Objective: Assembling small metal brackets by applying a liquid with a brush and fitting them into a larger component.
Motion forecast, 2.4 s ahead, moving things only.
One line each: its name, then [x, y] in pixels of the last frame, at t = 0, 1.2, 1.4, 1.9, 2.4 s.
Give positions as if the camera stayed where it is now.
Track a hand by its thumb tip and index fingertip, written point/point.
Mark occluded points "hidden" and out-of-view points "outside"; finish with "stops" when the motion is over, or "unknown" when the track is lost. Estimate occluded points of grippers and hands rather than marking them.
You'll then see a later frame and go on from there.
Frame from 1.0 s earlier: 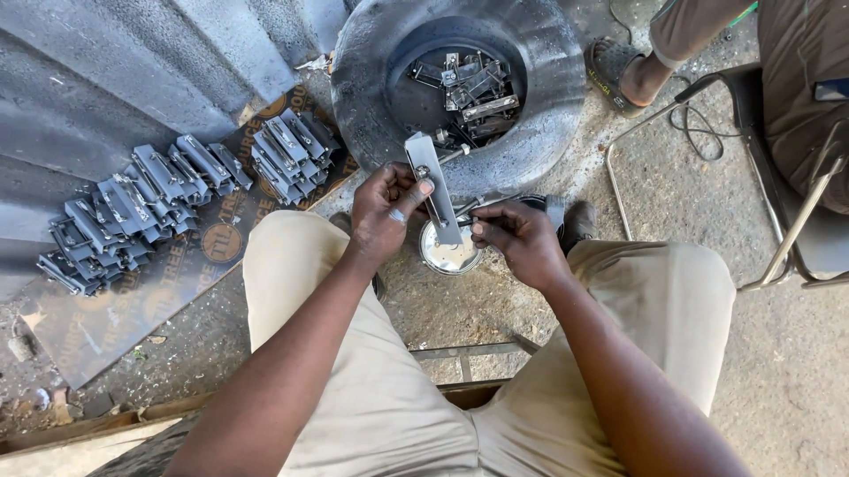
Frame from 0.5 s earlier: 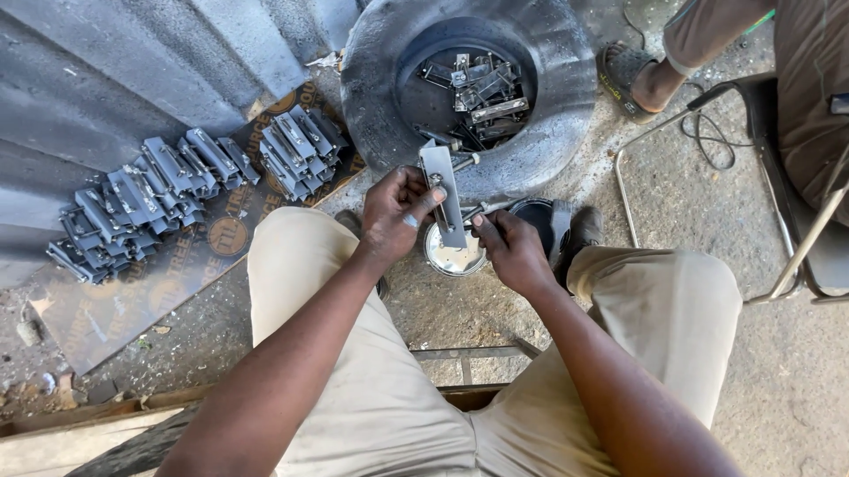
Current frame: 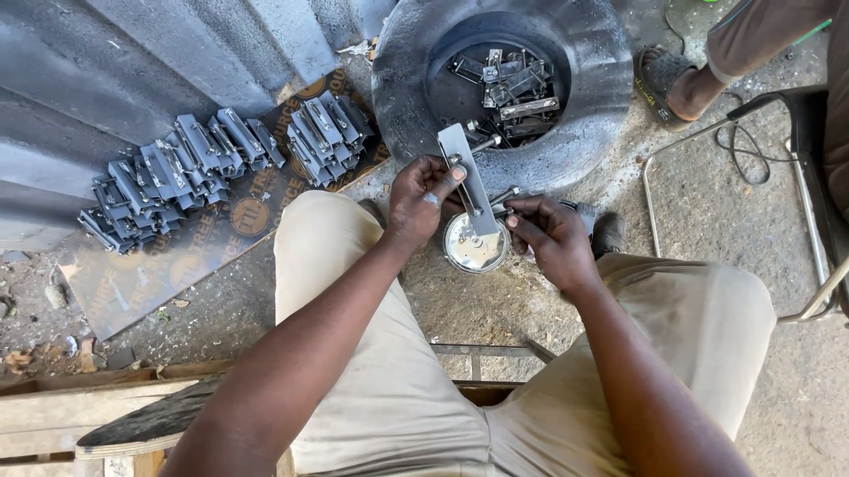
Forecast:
grey metal bracket with bolts: [467, 180] [470, 153] [483, 170] [476, 160] [442, 135]
left hand: [457, 170]/[450, 171] [464, 150]/[457, 152] [472, 162]/[465, 165] [466, 153]/[458, 158] [430, 127]/[423, 137]
right hand: [511, 217]/[510, 212] [624, 188]/[576, 149] [621, 167]/[588, 133] [607, 157]/[579, 124] [593, 168]/[567, 134]

